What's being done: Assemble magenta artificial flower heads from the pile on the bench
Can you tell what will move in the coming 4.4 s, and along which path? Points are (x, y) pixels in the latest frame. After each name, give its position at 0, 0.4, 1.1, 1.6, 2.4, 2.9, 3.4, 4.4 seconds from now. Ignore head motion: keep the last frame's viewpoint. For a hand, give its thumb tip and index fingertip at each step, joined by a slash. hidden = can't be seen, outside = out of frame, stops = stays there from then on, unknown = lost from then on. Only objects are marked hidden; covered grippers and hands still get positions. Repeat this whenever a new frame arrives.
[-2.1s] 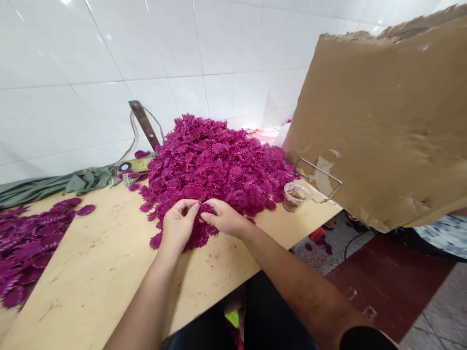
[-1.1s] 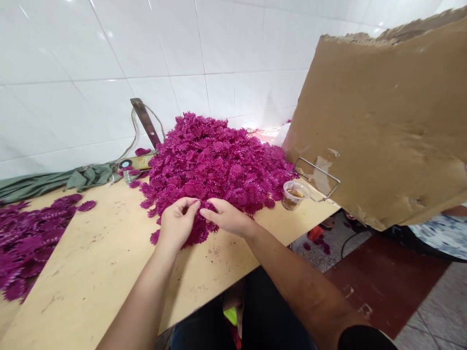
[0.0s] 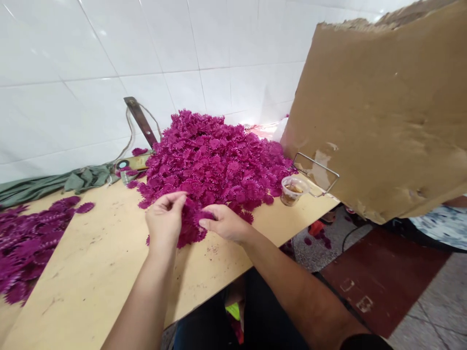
magenta layered flower head: (204, 216) (213, 210) (207, 212) (217, 210) (210, 224) (210, 208) (208, 225) (203, 237)
left hand: (177, 193)/(175, 192) (174, 199)/(177, 196) (204, 206)/(203, 207) unknown
right hand: (200, 227)/(199, 227) (208, 206)/(217, 218) (205, 210)/(205, 219) (208, 214)/(209, 217) (201, 226)/(203, 226) (208, 205)/(216, 217) (199, 229)/(200, 228) (196, 238)/(203, 240)

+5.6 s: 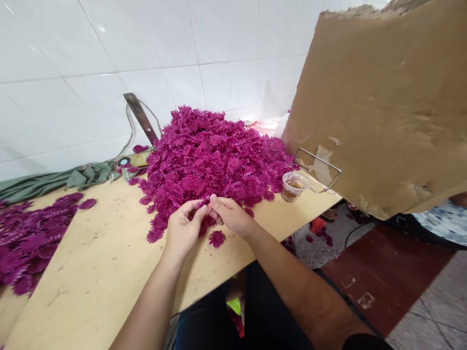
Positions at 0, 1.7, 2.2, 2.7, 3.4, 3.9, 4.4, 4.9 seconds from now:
stack of magenta fabric petals: (207, 205) (218, 190) (211, 199) (208, 204) (202, 206) (194, 205) (199, 202) (198, 220)
left hand: (209, 206)/(205, 204) (174, 193)/(171, 184) (208, 201)/(207, 189) (215, 208)/(212, 194) (207, 200)/(203, 207) (193, 194)/(200, 210) (205, 200)/(200, 208) (198, 213)/(196, 221)
right hand: (208, 196)/(211, 215) (211, 189)/(215, 187) (204, 195)/(216, 200) (203, 191)/(212, 204) (202, 200)/(209, 199) (197, 203)/(198, 203) (204, 186)/(203, 189) (220, 165)/(220, 165)

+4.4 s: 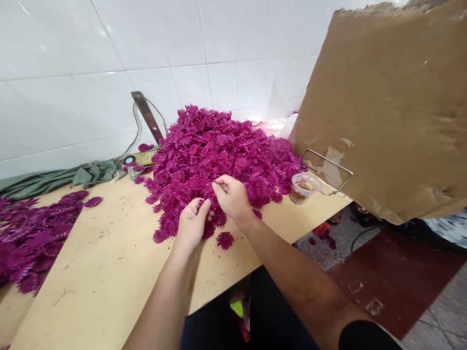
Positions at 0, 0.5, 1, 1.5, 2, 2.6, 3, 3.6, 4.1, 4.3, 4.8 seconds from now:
stack of magenta fabric petals: (208, 202) (208, 221) (202, 204) (202, 200) (172, 207) (193, 204) (201, 199) (194, 207) (198, 203) (190, 210) (194, 209)
left hand: (215, 200)/(209, 208) (209, 213)/(206, 222) (207, 206)/(199, 195) (207, 203)/(199, 194) (182, 201)/(171, 196) (197, 195)/(192, 217) (209, 203)/(202, 214) (202, 199)/(194, 217) (205, 205)/(201, 216) (199, 206)/(191, 223) (197, 201)/(199, 213)
right hand: (213, 186)/(212, 189) (229, 165)/(229, 165) (204, 189)/(212, 186) (203, 198)/(210, 191) (216, 183)/(221, 175) (190, 204)/(194, 201) (205, 175)/(207, 179) (194, 210)/(194, 204) (210, 180)/(208, 182) (219, 173)/(214, 166) (197, 209)/(197, 205)

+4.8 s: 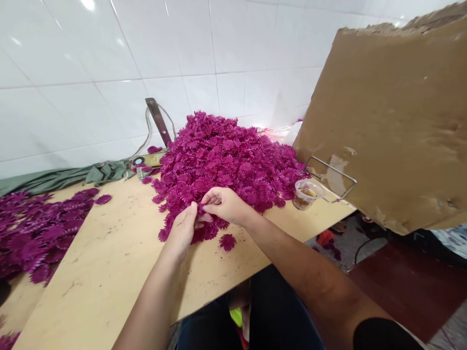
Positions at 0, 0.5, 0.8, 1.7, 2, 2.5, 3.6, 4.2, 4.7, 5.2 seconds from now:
stack of magenta fabric petals: (199, 209) (199, 207) (198, 204) (194, 205) (200, 205) (205, 204) (199, 195) (194, 200) (218, 202) (207, 204)
left hand: (203, 201)/(204, 214) (205, 205)/(197, 215) (202, 198)/(195, 214) (194, 201)/(189, 209) (193, 202)/(187, 201) (212, 206)/(204, 205) (189, 195)/(184, 195) (187, 184)/(181, 186) (151, 183)/(155, 182) (209, 197)/(207, 204)
right hand: (202, 210)/(202, 206) (197, 214)/(202, 202) (196, 212)/(201, 207) (195, 207)/(193, 208) (199, 200)/(206, 209) (200, 198)/(214, 209) (211, 196)/(210, 191) (200, 203)/(200, 208) (215, 198)/(224, 205) (206, 197)/(222, 208)

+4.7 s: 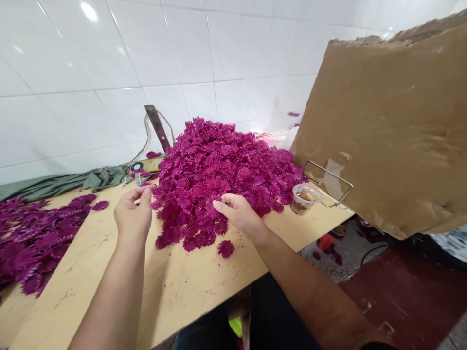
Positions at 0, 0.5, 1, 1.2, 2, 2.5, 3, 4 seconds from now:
stack of magenta fabric petals: (215, 207) (204, 210) (219, 206) (211, 205) (214, 202) (200, 197) (195, 199) (213, 202)
left hand: (147, 189)/(152, 188) (205, 203)/(204, 209) (161, 197)/(155, 188) (194, 204)/(195, 201) (160, 198)/(156, 192) (171, 198)/(174, 195) (197, 199)/(197, 203) (164, 193)/(165, 199)
right hand: (212, 203)/(221, 210) (203, 203)/(219, 214) (214, 205)/(220, 206) (209, 201)/(222, 211) (207, 200)/(214, 201) (193, 190)/(216, 198) (185, 196)/(210, 204) (207, 198)/(225, 208)

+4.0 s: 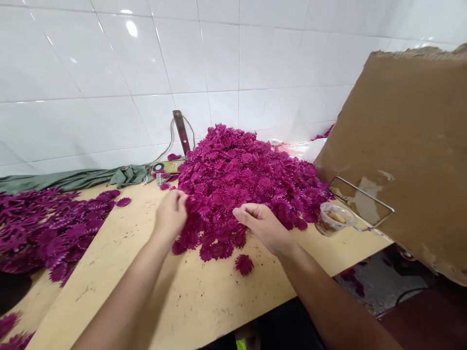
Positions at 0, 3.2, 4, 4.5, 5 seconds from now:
stack of magenta fabric petals: (238, 213) (175, 181) (245, 215) (252, 213) (253, 218)
left hand: (187, 198)/(188, 203) (205, 202)/(208, 195) (248, 209)/(242, 208) (233, 210)/(226, 198) (217, 209)/(213, 195)
right hand: (233, 208)/(250, 221) (168, 184)/(170, 187) (242, 208)/(243, 219) (247, 206)/(258, 221) (247, 212)/(256, 223)

